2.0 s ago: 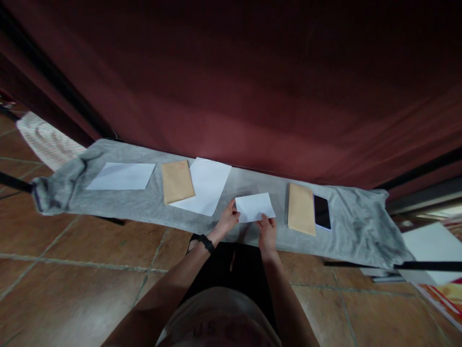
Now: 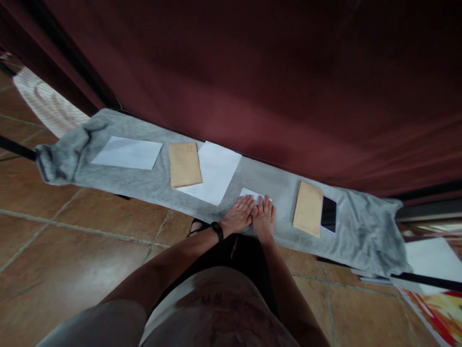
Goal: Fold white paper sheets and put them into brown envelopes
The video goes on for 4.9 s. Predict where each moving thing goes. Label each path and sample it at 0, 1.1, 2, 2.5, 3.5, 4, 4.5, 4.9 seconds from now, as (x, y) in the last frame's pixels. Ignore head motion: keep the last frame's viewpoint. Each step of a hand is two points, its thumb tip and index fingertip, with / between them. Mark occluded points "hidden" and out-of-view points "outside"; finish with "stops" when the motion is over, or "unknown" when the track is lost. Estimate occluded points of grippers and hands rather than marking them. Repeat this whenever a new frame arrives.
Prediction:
left hand: (252, 217)/(255, 204) (247, 208)/(246, 193) (243, 210)/(243, 196) (239, 214)/(242, 201) (246, 213)/(248, 200) (249, 209)/(248, 195) (223, 192)/(222, 180) (186, 178)/(172, 170)

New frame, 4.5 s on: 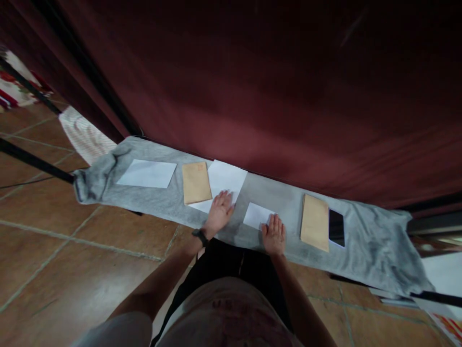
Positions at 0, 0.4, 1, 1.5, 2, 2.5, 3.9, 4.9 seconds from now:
left hand: (232, 207)/(230, 195) (199, 195)/(186, 187) (259, 226)/(257, 212) (255, 223)/(254, 210) (253, 224)/(254, 210) (255, 224)/(254, 210) (254, 220)/(259, 208) (257, 219)/(255, 206)
right hand: (264, 227)/(272, 216) (264, 226)/(272, 216) (261, 222)/(262, 211) (271, 224)/(278, 214) (257, 226)/(260, 214) (267, 228)/(274, 217) (258, 219)/(260, 210) (272, 226)/(278, 216)

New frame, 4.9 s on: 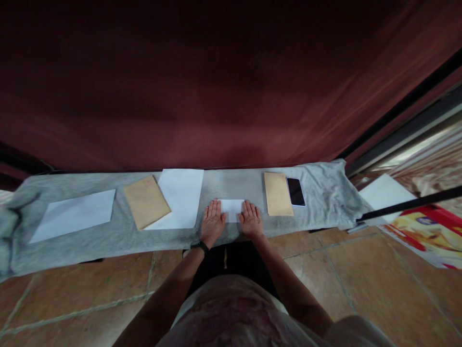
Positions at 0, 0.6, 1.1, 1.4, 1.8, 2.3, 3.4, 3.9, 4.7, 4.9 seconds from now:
left hand: (224, 215)/(219, 203) (235, 219)/(232, 206) (229, 222)/(223, 209) (223, 221)/(218, 209) (224, 220)/(220, 207) (230, 218)/(231, 204) (227, 216)/(223, 203) (225, 215)/(220, 203) (221, 227)/(218, 213) (220, 227)/(216, 213)
right hand: (240, 215)/(244, 204) (231, 221)/(228, 208) (235, 220)/(235, 207) (240, 218)/(242, 206) (243, 217)/(244, 205) (230, 215)/(231, 204) (242, 213)/(245, 202) (245, 213)/(247, 203) (239, 225)/(243, 211) (242, 223)/(245, 210)

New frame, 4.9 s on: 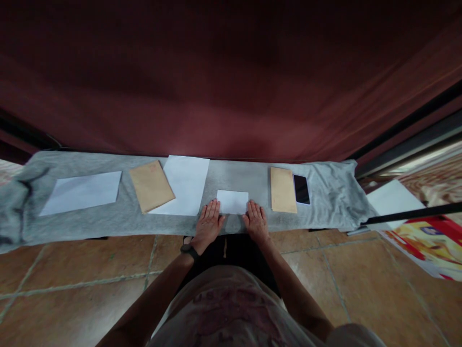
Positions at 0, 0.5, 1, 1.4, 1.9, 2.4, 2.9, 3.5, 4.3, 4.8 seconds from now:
left hand: (223, 217)/(220, 203) (229, 226)/(231, 212) (225, 226)/(223, 211) (233, 224)/(233, 210) (236, 222)/(235, 207) (228, 215)/(225, 201) (225, 215)/(225, 202) (225, 215)/(225, 202) (232, 206)/(232, 194) (229, 205)/(227, 193)
right hand: (245, 216)/(249, 203) (232, 223)/(234, 210) (242, 223)/(244, 209) (242, 224)/(244, 210) (242, 224)/(244, 210) (242, 220)/(244, 208) (227, 210)/(229, 198) (236, 208)/(241, 196) stops

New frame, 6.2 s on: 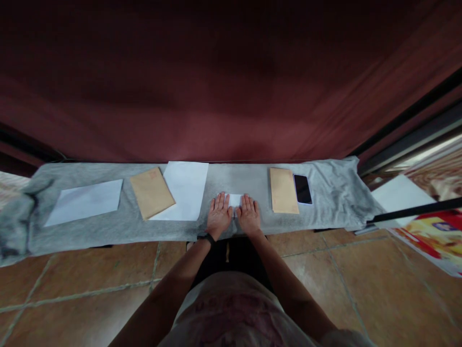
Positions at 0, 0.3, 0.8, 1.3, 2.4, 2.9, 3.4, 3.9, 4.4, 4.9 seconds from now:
small folded white paper: (232, 205) (234, 205) (235, 206) (232, 207) (231, 205) (242, 198) (234, 205) stops
right hand: (238, 209)/(243, 197) (239, 209)/(245, 198) (240, 210)/(246, 198) (232, 214)/(231, 204) (232, 219)/(238, 205) (241, 204)/(233, 201) (251, 210)/(250, 201) (234, 220)/(234, 209) (237, 222)/(240, 208) (244, 221)/(248, 208)

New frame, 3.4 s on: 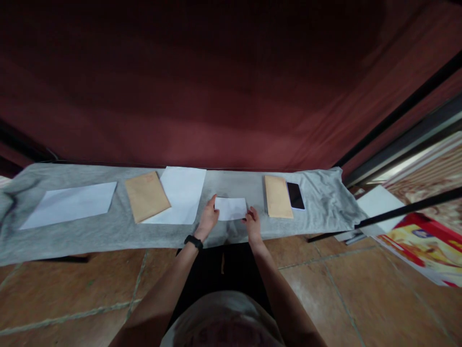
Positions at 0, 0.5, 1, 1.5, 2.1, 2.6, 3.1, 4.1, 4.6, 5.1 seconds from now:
right hand: (248, 214)/(247, 205) (231, 223)/(231, 212) (234, 225)/(237, 212) (241, 225)/(245, 213) (244, 226)/(244, 213) (243, 224)/(245, 213) (243, 223)/(245, 212) (243, 213)/(244, 203) stops

